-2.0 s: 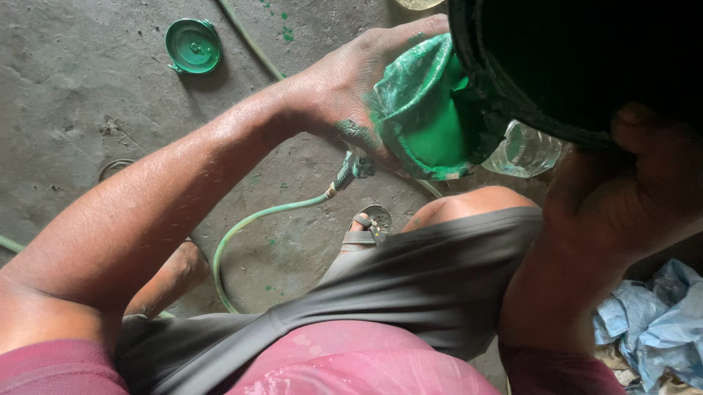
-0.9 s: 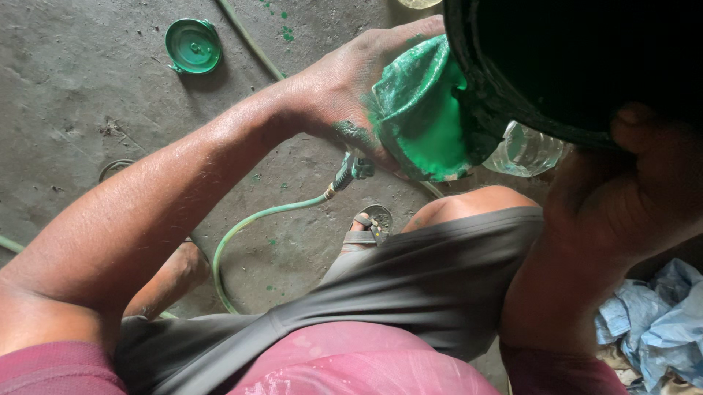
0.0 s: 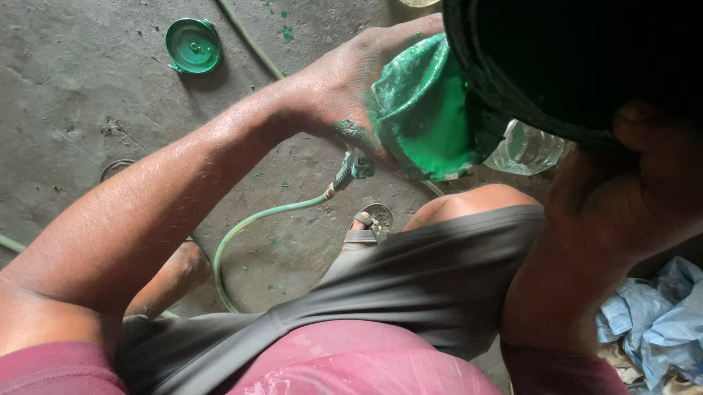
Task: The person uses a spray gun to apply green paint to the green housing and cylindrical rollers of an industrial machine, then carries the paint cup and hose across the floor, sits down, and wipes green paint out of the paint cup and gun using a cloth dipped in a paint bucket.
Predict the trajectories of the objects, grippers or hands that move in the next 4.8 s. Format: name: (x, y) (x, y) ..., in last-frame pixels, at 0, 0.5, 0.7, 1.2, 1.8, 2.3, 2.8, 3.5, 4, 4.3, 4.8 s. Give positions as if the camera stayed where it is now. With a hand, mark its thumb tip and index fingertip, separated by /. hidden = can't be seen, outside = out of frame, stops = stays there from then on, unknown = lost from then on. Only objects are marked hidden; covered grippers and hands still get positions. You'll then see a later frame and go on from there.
left hand: (410, 177)/(470, 45) (411, 177)/(469, 45) (412, 177)/(468, 48) (410, 177)/(465, 49) (410, 177)/(467, 54) (412, 177)/(470, 42) (413, 183)/(472, 56) (409, 176)/(464, 51) (410, 177)/(466, 47) (406, 176)/(463, 53) (407, 177)/(460, 58)
right hand: (613, 124)/(611, 129) (613, 122)/(616, 123) (617, 117)/(612, 126) (622, 123)/(618, 137) (619, 127)/(611, 133) (608, 129)/(609, 125) (605, 134)/(613, 125) (617, 123)/(616, 129) (629, 120)/(630, 125) (624, 123)/(620, 130) (624, 124)/(615, 137)

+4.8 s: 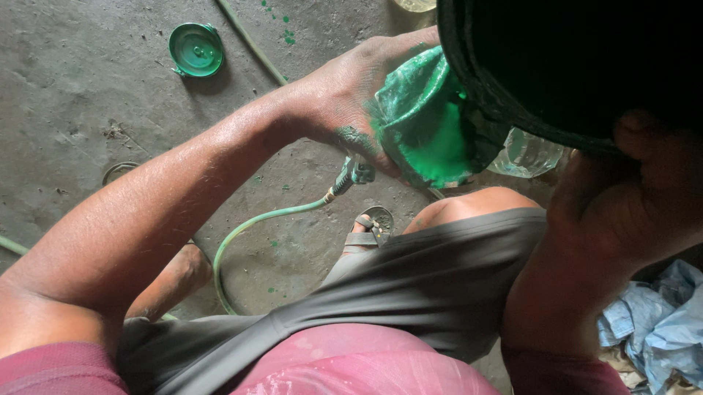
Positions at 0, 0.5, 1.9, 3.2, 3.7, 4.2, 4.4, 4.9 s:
green paint can: (571, 65) (571, 68) (576, 69) (571, 81) (570, 81) (567, 83) stops
left hand: (410, 183)/(463, 66) (408, 183)/(465, 67) (408, 184)/(463, 70) (414, 192)/(470, 75) (411, 191)/(466, 77) (409, 191)/(463, 82) stops
right hand: (626, 132)/(617, 144) (627, 129)/(633, 131) (625, 131)/(613, 141) (615, 149)/(607, 151) (628, 139)/(625, 145) (609, 144)/(606, 148) (627, 143)/(624, 155) (626, 143)/(614, 154)

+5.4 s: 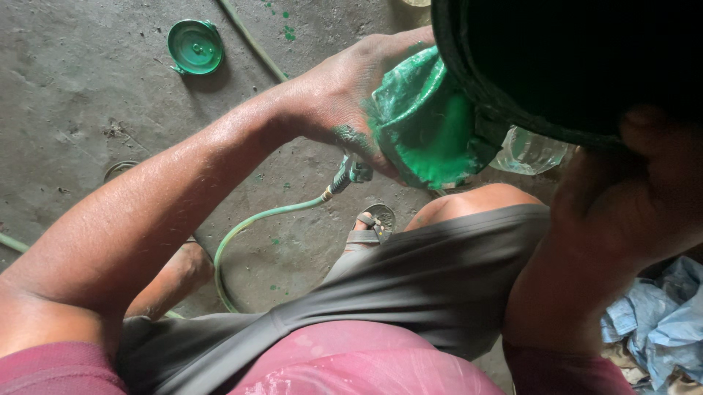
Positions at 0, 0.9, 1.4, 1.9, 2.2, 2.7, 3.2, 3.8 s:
green paint can: (569, 64) (609, 53) (565, 69) (546, 83) (510, 81) (479, 73) (471, 90) (471, 90)
spray gun with paint cup: (408, 142) (414, 161) (404, 148) (394, 140) (387, 135) (380, 134) (370, 127) (351, 111)
green-stained straining cloth: (427, 117) (446, 143) (436, 126) (424, 117) (413, 110) (409, 109) (393, 103) (372, 77)
left hand: (409, 184)/(463, 69) (404, 200)/(474, 89) (406, 193)/(473, 69) (387, 188)/(451, 54) (384, 183)/(440, 45) (377, 182)/(428, 42) (358, 175)/(408, 41) (342, 157)/(381, 12)
right hand: (637, 128)/(621, 135) (618, 117)/(658, 95) (595, 154)/(594, 155) (558, 153)/(556, 164) (513, 130)/(516, 141) (474, 120)/(467, 113) (478, 126)/(484, 125) (435, 117)/(471, 106)

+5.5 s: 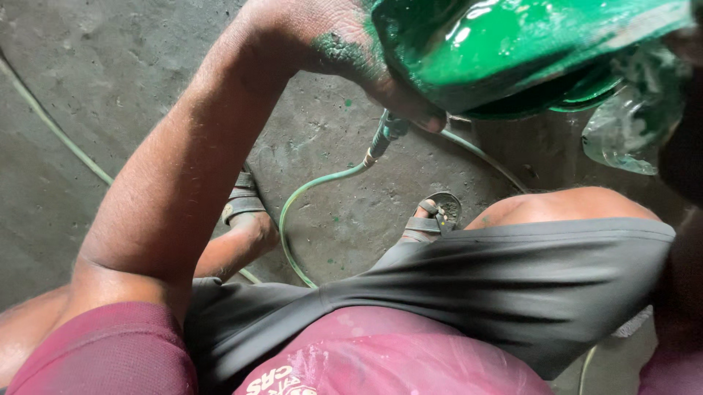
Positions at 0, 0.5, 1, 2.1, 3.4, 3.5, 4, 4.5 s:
green paint can: (571, 92) (571, 92) (571, 92) (607, 39) outside outside outside outside
spray gun with paint cup: (445, 88) (450, 70) (465, 61) (472, 90) (486, 128) (487, 129) (486, 128) (489, 123)
green-stained straining cloth: (511, 46) (545, 29) (519, 1) (508, 59) (528, 102) (528, 105) (526, 101) (528, 95)
left hand: (420, 132)/(450, 85) (432, 119)/(466, 57) (436, 112)/outside (459, 141)/outside (482, 177)/(585, 36) (483, 180)/(587, 33) (481, 175)/(584, 27) (482, 166)/(584, 22)

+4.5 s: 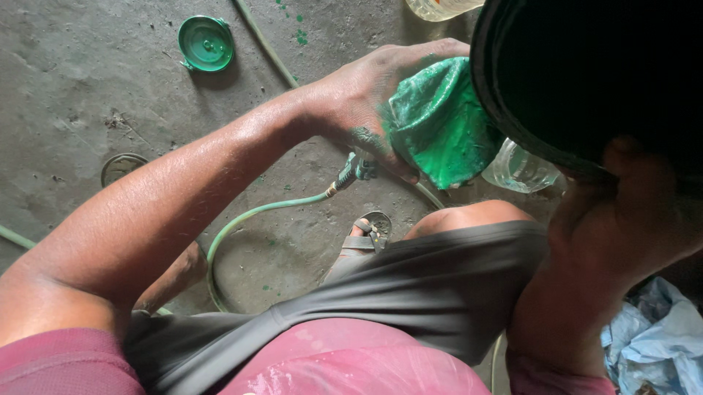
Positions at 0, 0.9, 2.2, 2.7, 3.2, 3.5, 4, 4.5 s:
right hand: (610, 157)/(624, 153) (609, 159)/(618, 146) (619, 159)/(600, 169) (617, 159)/(596, 165) (619, 159)/(609, 170) (621, 161)/(607, 168) (621, 165)/(603, 166) (619, 171)/(607, 170)

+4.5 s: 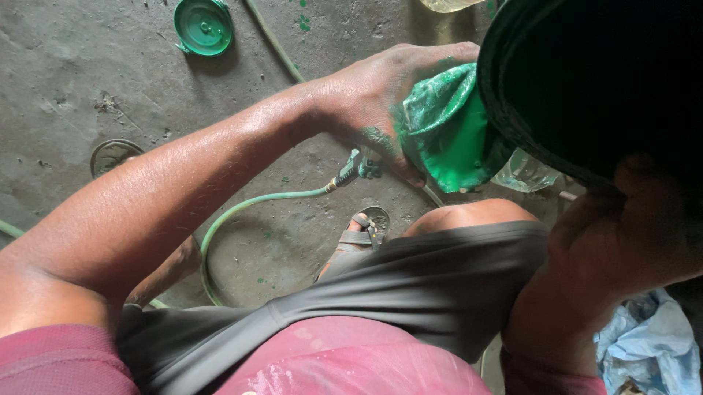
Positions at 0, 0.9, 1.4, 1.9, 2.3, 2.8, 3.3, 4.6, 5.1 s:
green paint can: (595, 90) (592, 93) (591, 92) (609, 88) (604, 88) (570, 91) (521, 84) (566, 73) (566, 73)
spray gun with paint cup: (424, 145) (423, 145) (420, 145) (423, 151) (427, 138) (425, 126) (424, 123) (421, 121) (410, 113)
green-stained straining cloth: (453, 125) (451, 125) (448, 127) (450, 135) (458, 117) (455, 104) (453, 101) (437, 99) (424, 90)
left hand: (421, 186)/(500, 78) (421, 188)/(499, 79) (421, 189)/(497, 81) (422, 189)/(494, 85) (423, 185)/(492, 66) (419, 176)/(492, 44) (418, 176)/(485, 46) (396, 171)/(473, 47) (387, 166)/(460, 36)
right hand: (627, 178)/(615, 177) (626, 174)/(612, 180) (629, 175)/(607, 179) (622, 159)/(630, 159) (633, 172)/(628, 160) (561, 152)/(545, 160) (505, 130)/(496, 121) (482, 130)/(479, 68) (484, 96)/(487, 38)

